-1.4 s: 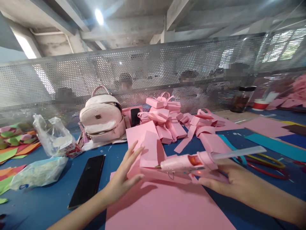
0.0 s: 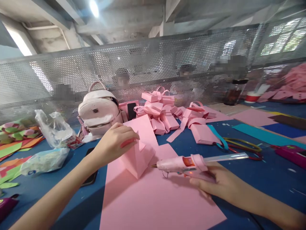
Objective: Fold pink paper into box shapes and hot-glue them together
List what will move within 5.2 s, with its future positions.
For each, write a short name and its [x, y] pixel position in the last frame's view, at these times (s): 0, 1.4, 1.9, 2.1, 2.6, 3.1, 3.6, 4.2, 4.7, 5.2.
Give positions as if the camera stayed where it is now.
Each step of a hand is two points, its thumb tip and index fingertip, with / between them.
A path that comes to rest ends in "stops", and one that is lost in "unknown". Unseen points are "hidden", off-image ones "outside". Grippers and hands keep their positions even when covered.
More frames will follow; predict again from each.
pink hot glue gun: [187, 165] [182, 142] [190, 148] [193, 145] stops
folded pink paper box: [138, 158] [130, 162] [132, 152] [132, 153] [132, 153] [128, 152] [126, 150] [133, 152] [133, 159] [136, 172]
left hand: [136, 138]/[138, 141] [127, 193]/[139, 193] [132, 188]/[145, 180] [130, 180]/[144, 174] [124, 156]/[105, 130] [132, 156]/[116, 135] [118, 145]/[121, 150] [110, 143]/[99, 130] [124, 165]/[125, 145] [125, 167]/[128, 150]
right hand: [186, 178]/[180, 174] [180, 150]/[184, 156] [193, 154]/[184, 147] [196, 154]/[188, 147] [191, 188]/[181, 178] [143, 174]/[137, 162] [141, 180]/[138, 170] [146, 157]/[148, 168] [137, 168]/[140, 178] [138, 218]/[124, 168]

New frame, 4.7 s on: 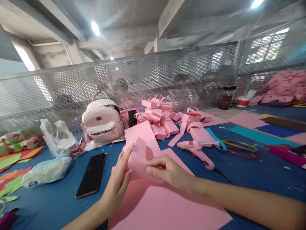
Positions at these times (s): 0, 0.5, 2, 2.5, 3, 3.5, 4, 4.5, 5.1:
pink hot glue gun: [194, 148] [194, 148] [194, 148] [194, 148] [192, 147] [197, 143] [157, 155] [153, 156] [153, 155]
folded pink paper box: [139, 161] [143, 172] [133, 169] [134, 169] [132, 170] [128, 163] [125, 165] stops
left hand: [130, 168]/[131, 148] [131, 170]/[133, 153] [136, 183]/[141, 164] [138, 190]/[142, 168] [129, 186]/[127, 171] [127, 183]/[124, 171] [125, 182]/[122, 171] stops
right hand: [144, 168]/[146, 179] [150, 211]/[131, 170] [150, 175]/[146, 180] [179, 181]/[168, 172] [199, 155]/[197, 151] [187, 143]/[194, 158] [153, 155]/[161, 164] [150, 158]/[159, 167] [149, 153]/[161, 161]

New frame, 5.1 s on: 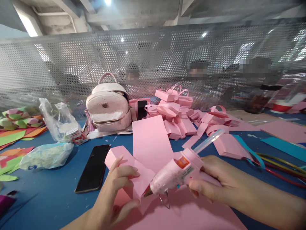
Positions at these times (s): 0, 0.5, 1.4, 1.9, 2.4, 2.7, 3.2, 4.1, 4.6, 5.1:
pink hot glue gun: [180, 172] [180, 168] [177, 169] [177, 168] [179, 167] [180, 167] [182, 166] [189, 163] [191, 162] [193, 161]
right hand: [181, 176]/[194, 185] [179, 170]/[196, 186] [176, 178]/[192, 190] [178, 171]/[190, 191] [180, 172]/[194, 194] [179, 176]/[195, 193] [183, 172]/[199, 191] [187, 166]/[207, 189] [190, 165]/[208, 186] [192, 164]/[208, 183]

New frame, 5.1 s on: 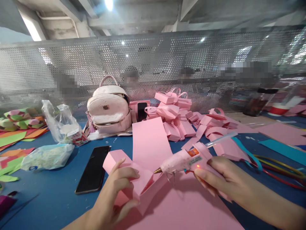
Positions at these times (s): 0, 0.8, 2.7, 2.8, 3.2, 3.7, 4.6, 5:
pink hot glue gun: [191, 161] [190, 162] [181, 173] [183, 172] [187, 168] [188, 166] [184, 172] [187, 167]
right hand: [190, 163]/[205, 183] [192, 167]/[209, 183] [184, 183]/[188, 188] [187, 181]/[194, 186] [191, 177]/[192, 180] [189, 171]/[200, 186] [187, 177]/[187, 181] [190, 177]/[192, 182]

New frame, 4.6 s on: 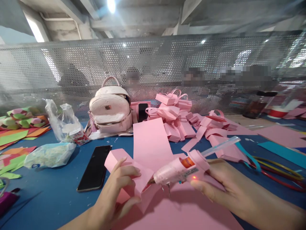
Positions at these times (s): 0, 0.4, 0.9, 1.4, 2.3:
pink hot glue gun: [184, 170] [187, 166] [185, 170] [189, 165] [192, 159]
right hand: [187, 175]/[187, 179] [190, 175]/[192, 180] [189, 177]/[189, 182] [190, 170]/[196, 180] [192, 162]/[211, 186]

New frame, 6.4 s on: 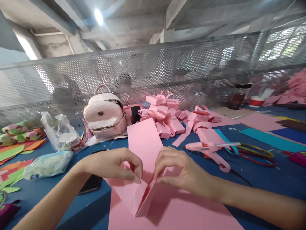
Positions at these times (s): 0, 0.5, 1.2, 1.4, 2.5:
folded pink paper box: [138, 190] [142, 208] [142, 207] [143, 206] [131, 171]
left hand: [142, 183]/[138, 184] [149, 200]/[148, 203] [149, 196]/[148, 202] [150, 193]/[148, 199] [145, 161]/[140, 163]
right hand: [152, 182]/[156, 182] [157, 197]/[158, 195] [156, 194]/[159, 193] [156, 191]/[159, 190] [154, 179]/[156, 168]

